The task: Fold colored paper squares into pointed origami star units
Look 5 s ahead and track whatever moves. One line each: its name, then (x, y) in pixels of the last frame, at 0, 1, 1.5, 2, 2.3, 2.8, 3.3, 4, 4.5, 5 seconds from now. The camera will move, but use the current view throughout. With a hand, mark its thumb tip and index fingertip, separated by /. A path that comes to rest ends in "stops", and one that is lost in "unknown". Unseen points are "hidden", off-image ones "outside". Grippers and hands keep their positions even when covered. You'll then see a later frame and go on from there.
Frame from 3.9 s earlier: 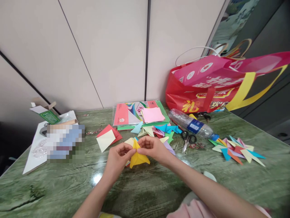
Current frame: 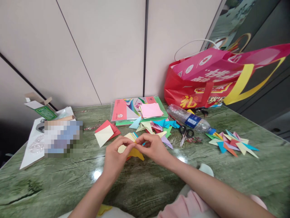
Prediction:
yellow folded origami piece: (135, 153) (135, 153) (136, 152) (136, 152) (135, 150) (132, 147) (133, 144) (133, 140) (135, 139) (137, 139)
left hand: (134, 143)/(134, 146) (134, 143)/(134, 147) (135, 143)/(135, 146) (135, 142)/(135, 147) (137, 144)/(137, 149) (135, 143)/(135, 148) (136, 146)/(137, 148) (139, 146)/(137, 141) (138, 145)/(136, 145) (141, 147)/(139, 145)
right hand: (135, 145)/(135, 146) (135, 146)/(135, 147) (136, 142)/(138, 142) (136, 143)/(135, 141) (136, 142)/(136, 142) (137, 147)/(136, 145) (135, 147)/(139, 144) (137, 143)/(141, 141) (136, 145)/(138, 132) (136, 144)/(136, 141)

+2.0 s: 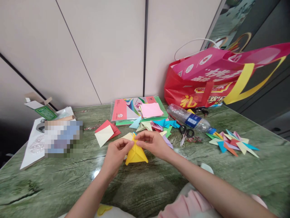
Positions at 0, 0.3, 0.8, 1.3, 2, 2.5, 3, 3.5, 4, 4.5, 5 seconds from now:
yellow folded origami piece: (136, 152) (135, 150) (132, 147) (133, 144) (133, 140) (135, 139) (137, 139) (138, 143) (135, 139) (136, 137) (137, 142)
left hand: (135, 142)/(135, 146) (138, 144)/(137, 149) (136, 143)/(136, 148) (136, 145)/(138, 148) (139, 146)/(137, 141) (138, 145)/(137, 145) (142, 147)/(139, 144) (143, 149)/(142, 146) (141, 146)/(138, 145) (140, 145)/(138, 140) (136, 141)/(137, 138)
right hand: (136, 143)/(135, 141) (136, 142)/(136, 142) (137, 147)/(136, 145) (135, 147)/(139, 144) (137, 143)/(141, 141) (136, 145)/(138, 132) (136, 143)/(137, 141) (136, 142)/(139, 144) (136, 145)/(139, 141) (139, 137)/(140, 135) (140, 137)/(141, 133)

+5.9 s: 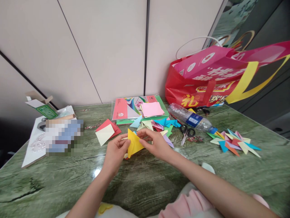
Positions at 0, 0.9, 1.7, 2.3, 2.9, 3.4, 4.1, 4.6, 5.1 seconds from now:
yellow folded origami piece: (134, 144) (133, 149) (132, 149) (134, 150) (134, 149) (133, 148) (131, 145) (133, 146) (135, 149)
left hand: (135, 140)/(132, 134) (135, 142)/(133, 136) (138, 144)/(135, 138) (138, 145)/(133, 136) (137, 143)/(131, 139) (138, 144)/(136, 138) (136, 140)/(140, 138) (135, 143)/(133, 138) (133, 142)/(132, 134)
right hand: (140, 141)/(136, 136) (141, 145)/(134, 141) (138, 145)/(137, 144) (138, 152)/(140, 149) (139, 150)/(138, 147) (137, 145)/(137, 137) (140, 142)/(134, 134) (139, 143)/(133, 137) (139, 145)/(134, 138)

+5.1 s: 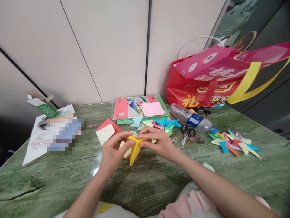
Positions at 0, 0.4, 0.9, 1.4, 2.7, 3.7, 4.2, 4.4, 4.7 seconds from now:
yellow folded origami piece: (135, 148) (136, 152) (136, 151) (134, 153) (138, 144) (135, 137) (137, 140) (138, 141) (139, 141)
left hand: (134, 141)/(133, 134) (135, 144)/(135, 139) (136, 145)/(135, 143) (137, 146)/(137, 146) (138, 146)/(138, 145) (137, 143)/(129, 128) (141, 146)/(136, 147) (141, 146)/(137, 148) (143, 147)/(139, 151)
right hand: (140, 145)/(135, 138) (140, 147)/(135, 140) (139, 146)/(137, 142) (139, 147)/(138, 146) (139, 145)/(138, 143) (140, 140)/(141, 128) (138, 144)/(138, 141) (136, 146)/(138, 145) (136, 145)/(140, 146)

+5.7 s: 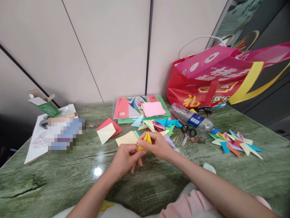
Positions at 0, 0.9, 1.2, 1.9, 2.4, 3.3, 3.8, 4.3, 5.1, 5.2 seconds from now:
yellow folded origami piece: (145, 141) (142, 135) (154, 121) (156, 122) (156, 125) stops
cream paper square: (127, 139) (127, 139) (127, 139) (127, 139) (127, 139) (130, 140) (127, 133) (134, 140) (126, 128) (110, 122)
left hand: (147, 151)/(140, 162) (145, 146)/(143, 155) (133, 139)/(133, 144) (129, 153)/(129, 137) (129, 153)/(129, 137) (128, 144)/(130, 148) (119, 132)/(121, 133) (126, 133)/(126, 134) (118, 131)/(117, 127) (105, 129)/(104, 127)
right hand: (138, 142)/(140, 145) (139, 142)/(140, 140) (151, 124)/(153, 124) (161, 123)/(159, 113) (144, 141)/(140, 137) (145, 153)/(144, 151) (145, 161)/(139, 154) (144, 162)/(141, 154) (146, 170)/(146, 167) (144, 166)/(145, 163)

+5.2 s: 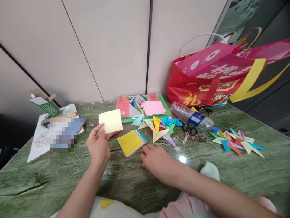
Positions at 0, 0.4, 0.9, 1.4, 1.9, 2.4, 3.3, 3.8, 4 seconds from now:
cream paper square: (111, 121) (109, 128) stops
cream folded origami piece: (158, 135) (158, 135) (158, 135) (158, 135) (158, 135) (158, 135) (158, 136) (150, 138) (145, 130)
left hand: (106, 128)/(105, 125) (112, 131)/(109, 126) (135, 157)/(136, 138) (136, 155)/(137, 142) (135, 155)/(137, 144) (133, 155)/(134, 146) (135, 148)/(133, 152) (136, 144)/(135, 149) (119, 135)/(116, 128)
right hand: (145, 164)/(145, 161) (145, 158)/(138, 151) (146, 156)/(142, 151) (145, 157)/(142, 150) (146, 156)/(142, 150) (145, 164)/(142, 152) (161, 145)/(160, 144) (155, 137)/(156, 141) (153, 133)/(149, 134)

